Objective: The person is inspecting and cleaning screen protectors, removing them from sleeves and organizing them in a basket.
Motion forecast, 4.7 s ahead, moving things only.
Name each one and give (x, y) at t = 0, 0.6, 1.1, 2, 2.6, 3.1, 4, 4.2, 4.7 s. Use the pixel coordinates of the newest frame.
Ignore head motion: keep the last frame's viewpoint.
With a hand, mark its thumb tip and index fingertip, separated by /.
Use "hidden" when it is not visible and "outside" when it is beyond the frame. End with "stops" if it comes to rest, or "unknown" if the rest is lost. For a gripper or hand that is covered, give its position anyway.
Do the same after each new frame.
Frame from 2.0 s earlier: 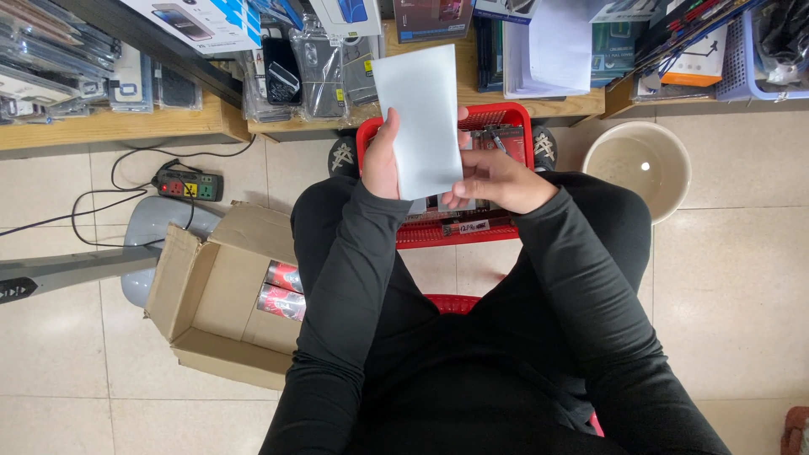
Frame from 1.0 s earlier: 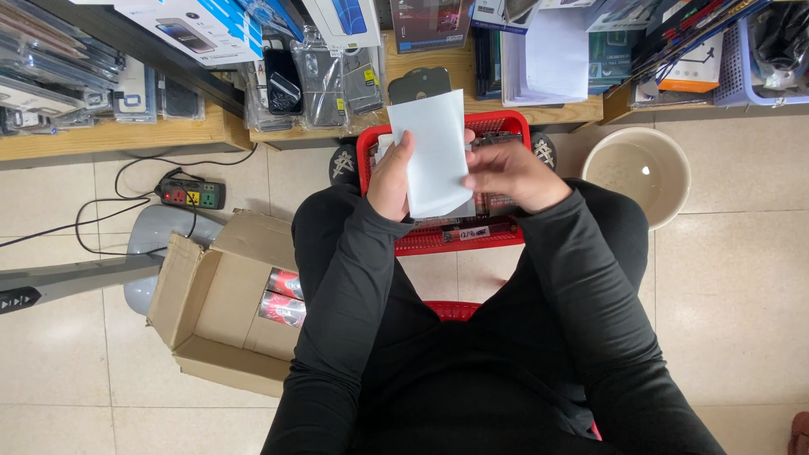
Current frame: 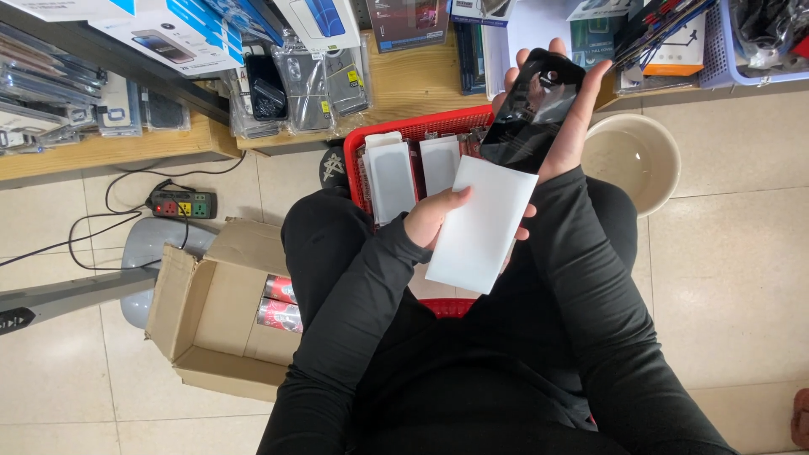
white paper sleeve: (480, 225) (462, 224) (444, 247) (386, 193) (391, 189) (397, 199) (350, 156) (348, 159) (419, 215)
black screen protector with eagle print: (532, 111) (489, 141) (451, 181) (361, 125) (364, 123) (423, 169) (383, 151) (383, 153) (443, 185)
left hand: (469, 193)/(526, 189) (441, 163)/(479, 157) (424, 147)/(477, 148) (318, 106)/(377, 88) (321, 104)/(379, 85) (384, 129)/(450, 138) (341, 127)/(395, 105) (339, 128)/(383, 92) (418, 149)/(471, 154)
right hand: (604, 65)/(554, 47) (549, 81)/(499, 70) (489, 115)/(453, 105) (400, 224)/(390, 221) (420, 220)/(414, 216) (467, 153)/(471, 107) (399, 258)/(370, 215) (401, 264)/(369, 222) (465, 175)/(454, 112)

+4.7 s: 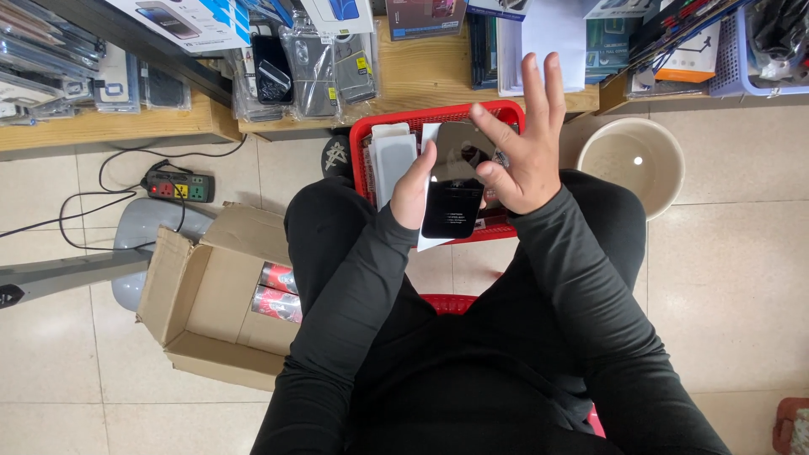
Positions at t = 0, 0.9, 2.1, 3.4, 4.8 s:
white paper sleeve: (430, 209) (420, 232) (426, 232) (419, 230) (399, 189)
black screen protector with eagle print: (456, 179) (436, 164) (438, 166) (440, 168) (378, 127)
left hand: (432, 141)/(486, 149) (389, 136)/(422, 122) (409, 142)/(433, 130) (403, 135)/(434, 121) (324, 108)/(371, 77)
right hand: (482, 170)/(475, 104) (438, 210)/(411, 163) (435, 214)/(411, 167) (478, 163)/(479, 98) (427, 247)/(401, 193)

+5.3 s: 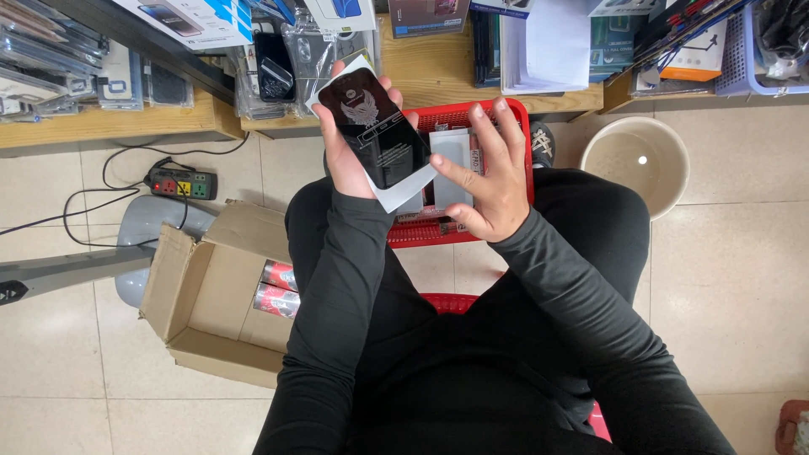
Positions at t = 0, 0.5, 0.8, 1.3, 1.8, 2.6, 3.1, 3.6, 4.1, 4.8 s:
white paper sleeve: (398, 187) (393, 190) (386, 171) (423, 163) (441, 168) (427, 141) (434, 146) stops
black screen protector with eagle print: (373, 128) (384, 129) (395, 134) (444, 170) (465, 169) (491, 160) (497, 170) stops
left hand: (319, 108)/(344, 68) (329, 108)/(352, 67) (350, 107)/(362, 68) (412, 131)/(437, 93) (481, 183)/(474, 115) (457, 145)/(438, 94) (457, 146)/(446, 105) (455, 139)/(447, 109) stops
right hand: (449, 213)/(433, 157) (432, 237)/(413, 182) (430, 250)/(404, 199) (447, 218)/(421, 169) (503, 151)/(486, 110) (539, 115)/(502, 81) (547, 119)/(484, 92) stops

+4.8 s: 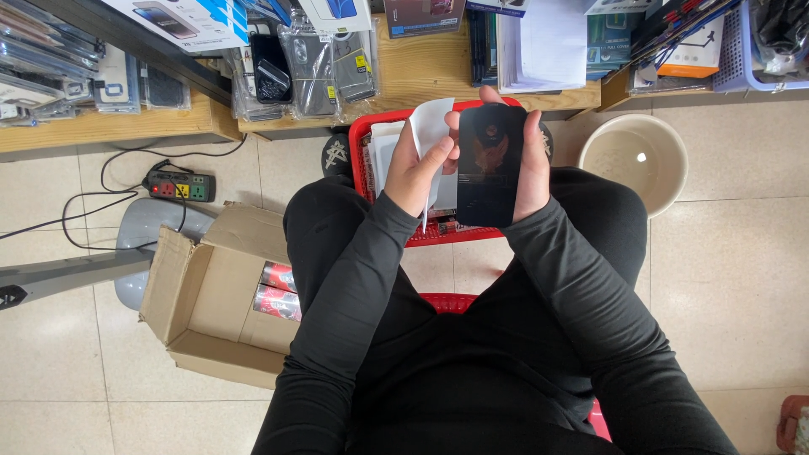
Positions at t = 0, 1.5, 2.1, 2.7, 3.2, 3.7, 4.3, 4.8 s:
white paper sleeve: (431, 149) (432, 147) (431, 149) (452, 145) (437, 220) (435, 222) stops
black screen protector with eagle print: (489, 166) (489, 167) (491, 161) (469, 146) (449, 153) (447, 153) (445, 153) (442, 159)
left hand: (449, 137)/(445, 112) (450, 137)/(445, 115) (445, 132)/(445, 115) (474, 155)/(463, 109) (408, 128)/(484, 138) (414, 137)/(478, 132) (410, 142)/(457, 126) (406, 141)/(467, 139)
right hand: (537, 114)/(480, 87) (540, 119)/(487, 90) (539, 108)/(490, 83) (478, 132)/(492, 84) (480, 116)/(489, 117) (465, 130)/(462, 133) (469, 144)/(466, 154) (469, 143)/(474, 168)

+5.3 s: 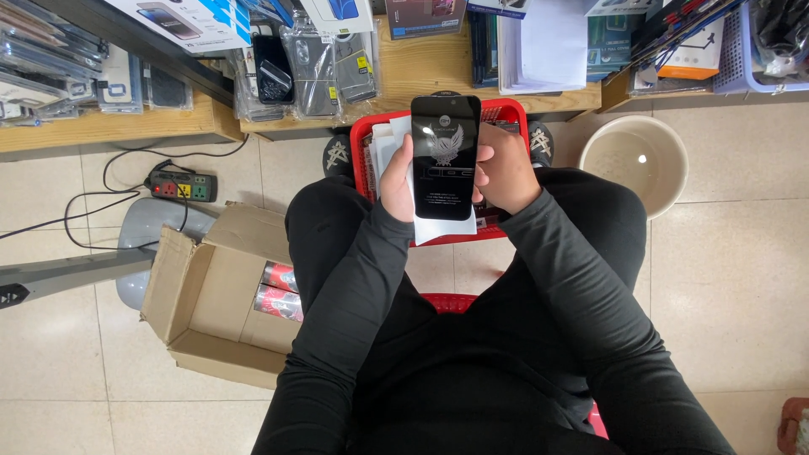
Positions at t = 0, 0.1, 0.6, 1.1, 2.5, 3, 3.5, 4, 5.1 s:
white paper sleeve: (440, 226) (440, 226) (442, 224) (444, 223) (482, 220) (481, 213) (466, 197) (451, 184) (482, 158)
black screen protector with eagle print: (445, 157) (444, 156) (444, 152) (453, 152) (549, 141) (491, 147) hidden hidden hidden
left hand: (407, 132)/(474, 143) (409, 130)/(474, 140) (415, 133)/(458, 122) (420, 125)/(479, 137) (492, 201)/(497, 197) (487, 180)/(491, 172) (476, 163)/(470, 162) (457, 146)/(449, 148) (463, 145)/(455, 154)
right hand: (463, 145)/(466, 153) (464, 144)/(468, 153) (474, 144)/(470, 146) (491, 116)/(482, 117) (619, 63)/(545, 71) (518, 104)/(490, 120) (490, 119)/(471, 139) (473, 132)/(466, 131) (492, 117)/(482, 134)

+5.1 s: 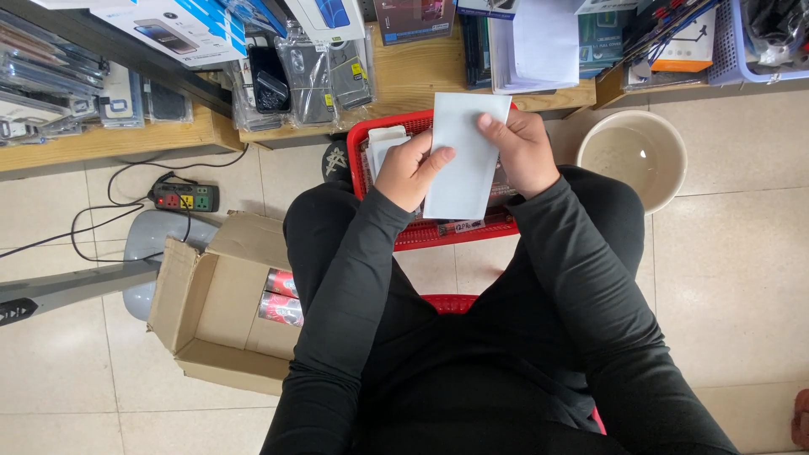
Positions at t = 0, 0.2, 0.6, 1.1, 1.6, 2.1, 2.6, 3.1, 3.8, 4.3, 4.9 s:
white paper sleeve: (465, 157) (459, 164) (447, 186) (431, 199) (371, 165) (356, 178) (351, 188) (373, 193) stops
white paper sleeve: (434, 159) (434, 159) (434, 159) (434, 159) (434, 159) (434, 159) (434, 159) (434, 159) (434, 159) (436, 143) (411, 127)
left hand: (453, 146)/(446, 155) (455, 151)/(443, 169) (449, 141)/(447, 151) (446, 144)/(452, 154) (366, 105)/(372, 105) (322, 103)/(332, 93) (335, 109)/(341, 100) (348, 111)/(355, 104) (367, 115)/(373, 107) (378, 118)/(364, 102) (398, 121)/(410, 117)
right hand: (481, 117)/(473, 134) (485, 111)/(478, 123) (459, 129)/(459, 133) (464, 123)/(463, 120) (423, 181)/(420, 199) (418, 184)/(419, 187) (409, 199)/(416, 202) (436, 189)/(463, 172) (468, 189)/(467, 192) (459, 151)/(461, 149) (421, 182)/(420, 196)

